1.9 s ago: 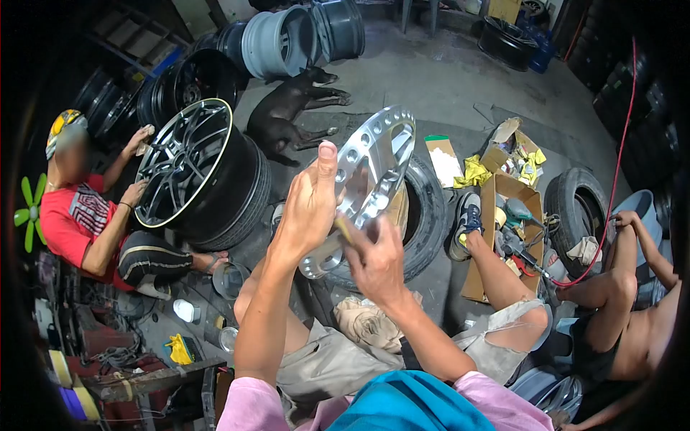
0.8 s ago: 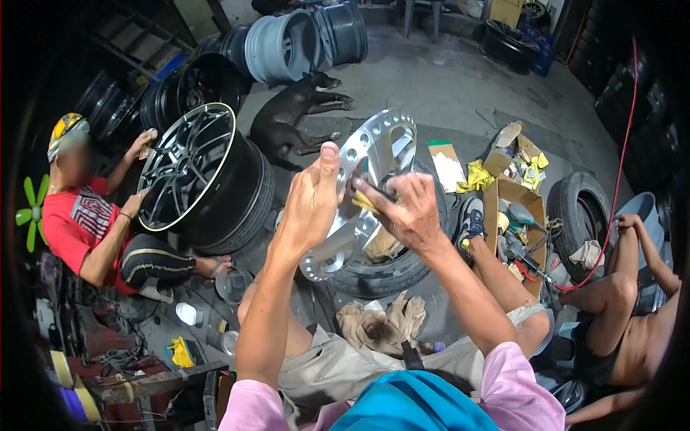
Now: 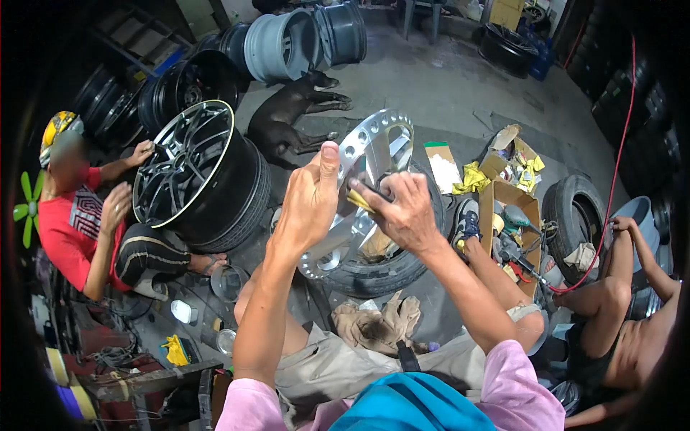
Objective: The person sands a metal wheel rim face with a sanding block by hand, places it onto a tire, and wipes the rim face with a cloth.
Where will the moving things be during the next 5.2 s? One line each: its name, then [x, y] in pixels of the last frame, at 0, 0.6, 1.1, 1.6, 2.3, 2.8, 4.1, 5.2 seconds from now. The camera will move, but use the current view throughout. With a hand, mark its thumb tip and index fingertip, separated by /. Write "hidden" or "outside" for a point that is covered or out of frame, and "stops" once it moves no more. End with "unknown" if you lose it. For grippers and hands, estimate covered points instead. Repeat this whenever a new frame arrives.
yellow and gray sanding block: [360, 198] [343, 230] [336, 241] [437, 210] [426, 146] [416, 107] [376, 176] [372, 180]
left hand: [328, 140]/[334, 178] [328, 143]/[334, 181] [322, 144]/[329, 184] [294, 155]/[319, 187] [281, 165]/[308, 194] [249, 210]/[296, 235] [363, 105]/[349, 150] [359, 102]/[348, 146]
right hand: [370, 208]/[352, 184] [342, 246]/[333, 219] [335, 255]/[328, 229] [433, 216]/[433, 208] [430, 157]/[414, 159] [426, 104]/[411, 114] [382, 191]/[371, 160] [370, 200]/[362, 171]

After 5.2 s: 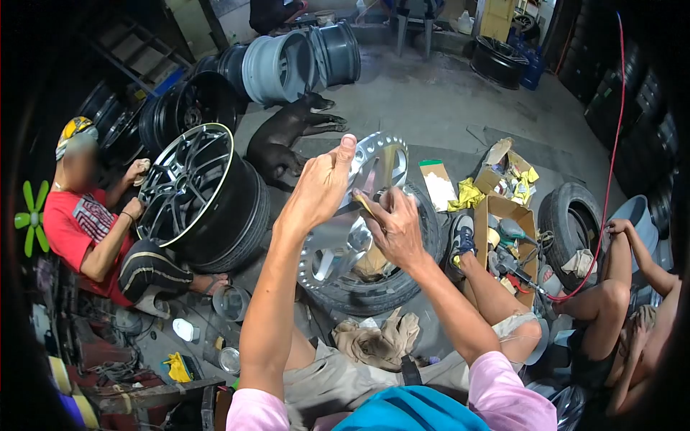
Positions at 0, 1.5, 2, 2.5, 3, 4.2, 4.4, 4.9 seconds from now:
silver metal wheel rim face: [354, 210] [355, 211] [355, 211] [347, 219] [328, 224] [348, 211] [358, 210] [354, 209]
yellow and gray sanding block: [365, 204] [365, 204] [364, 210] [428, 204] hidden [405, 185] [373, 205] [370, 198]
left hand: [350, 133]/[342, 173] [347, 138]/[340, 175] [347, 140]/[340, 177] [293, 185]/[319, 188] [244, 192]/[287, 230] [339, 149]/[340, 179] [344, 145]/[348, 180] [344, 145]/[345, 175]
right hand: [364, 222]/[355, 195] [370, 219]/[362, 190] [362, 224]/[359, 194] [432, 198]/[418, 202] [401, 184]/[388, 191] [404, 201]/[405, 179] [378, 215]/[366, 189] [374, 209]/[364, 185]

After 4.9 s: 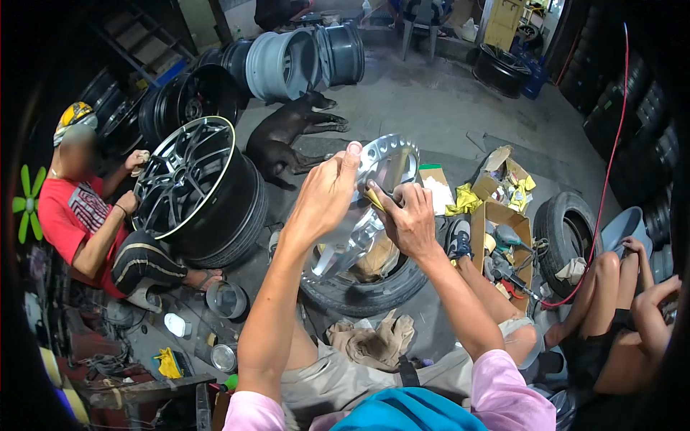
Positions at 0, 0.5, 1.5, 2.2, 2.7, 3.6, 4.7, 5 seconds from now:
yellow and gray sanding block: [375, 198] [382, 178] [363, 210] [349, 218] [368, 212] [379, 187] [344, 226] [349, 217]
left hand: [356, 143]/[353, 174] [350, 143]/[350, 174] [341, 145]/[346, 179] [339, 145]/[350, 176] [339, 147]/[348, 179] [339, 147]/[347, 177] [338, 151]/[347, 178] [335, 152]/[345, 180]
right hand: [378, 209]/[371, 185] [388, 194]/[379, 166] [360, 221]/[359, 205] [351, 232]/[349, 213] [367, 222]/[363, 198] [379, 201]/[375, 175] [341, 238]/[339, 220] [353, 231]/[350, 213]

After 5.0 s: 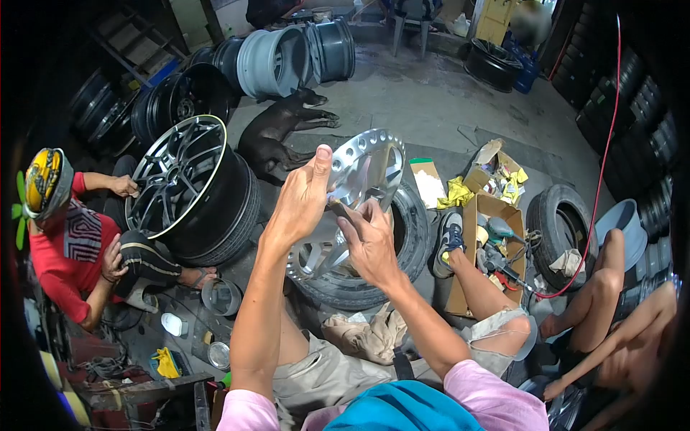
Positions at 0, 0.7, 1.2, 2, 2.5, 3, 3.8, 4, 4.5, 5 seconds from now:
silver metal wheel rim face: [347, 203] [348, 203] [345, 206] [330, 207] [348, 204] [334, 203] [346, 199] stops
yellow and gray sanding block: [337, 209] [354, 200] [435, 201] hidden hidden [372, 110] [348, 222] [342, 215] [328, 228] [334, 224]
left hand: [321, 144]/[333, 173] [324, 143]/[332, 172] [301, 162]/[320, 179] [263, 171]/[290, 193] [276, 196]/[298, 230] [264, 171]/[294, 189] [315, 148]/[330, 187] [313, 151]/[329, 186] [307, 152]/[320, 192] [308, 151]/[325, 189]
right hand: [342, 222]/[339, 205] [357, 212]/[350, 189] [435, 204]/[424, 199] [405, 182]/[394, 184] [421, 150]/[408, 158] [375, 106]/[371, 125] [346, 233]/[345, 210] [337, 230]/[336, 206] [327, 241]/[324, 219] [332, 236]/[328, 213]

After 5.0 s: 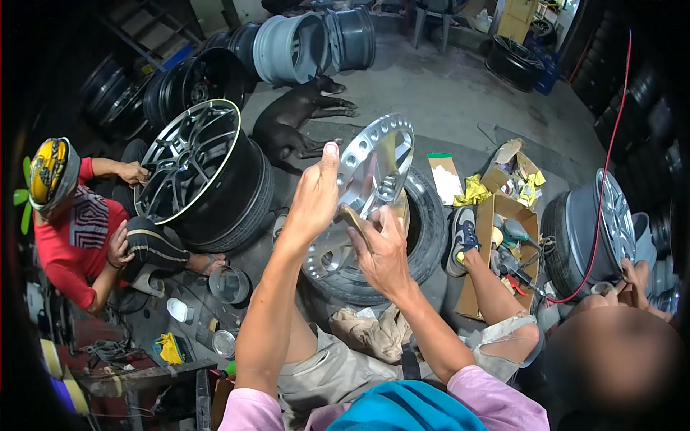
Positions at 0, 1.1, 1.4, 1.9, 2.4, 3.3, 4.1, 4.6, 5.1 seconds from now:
silver metal wheel rim face: [361, 194] [361, 194] [361, 194] [361, 196] [360, 196] [370, 188] [364, 198] [372, 194] [395, 196]
yellow and gray sanding block: [353, 220] [373, 183] [375, 175] [359, 210] [350, 221] [374, 208] [365, 235] [466, 243] [507, 247]
left hand: [329, 141]/[345, 183] [331, 139]/[339, 186] [330, 139]/[338, 185] [329, 142]/[332, 189] [328, 143]/[331, 190] [322, 142]/[337, 180] [317, 144]/[330, 181] [329, 129]/[338, 171] [358, 120]/[347, 168]
right hand: [349, 233]/[347, 209] [379, 193]/[366, 166] [382, 189]/[370, 158] [360, 227]/[351, 203] [353, 235]/[347, 210] [373, 217]/[368, 185] [362, 242]/[352, 214] [459, 235]/[460, 233] [497, 250]/[505, 248]

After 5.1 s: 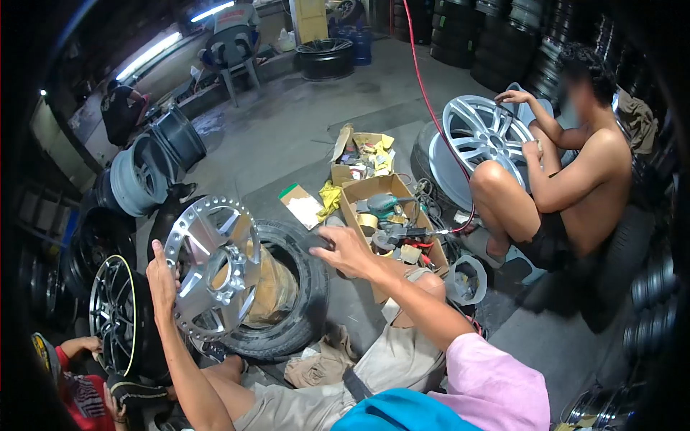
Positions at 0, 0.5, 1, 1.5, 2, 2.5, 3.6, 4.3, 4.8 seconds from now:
silver metal wheel rim face: [212, 267] [216, 257] [205, 259] [192, 269] [191, 270] [193, 266] [193, 267] [190, 272] [183, 278]
yellow and gray sanding block: [322, 239] [328, 267] [321, 274] [298, 289] [276, 254] [239, 230] [242, 230] [288, 271] [288, 283]
left hand: [154, 240]/[175, 270] [154, 226]/[176, 260] [154, 231]/[172, 262] [149, 255]/[170, 280] [155, 248]/[171, 274] [156, 249]/[172, 273] [156, 249]/[172, 273] [147, 249]/[171, 274] [147, 256]/[171, 277]
right hand: [313, 249]/[324, 240] [327, 279]/[332, 267] [322, 285]/[327, 274] [299, 300]/[302, 291] [276, 263]/[271, 252] [243, 240]/[233, 226] [242, 243]/[234, 226] [288, 279]/[284, 268] [283, 286]/[291, 281]

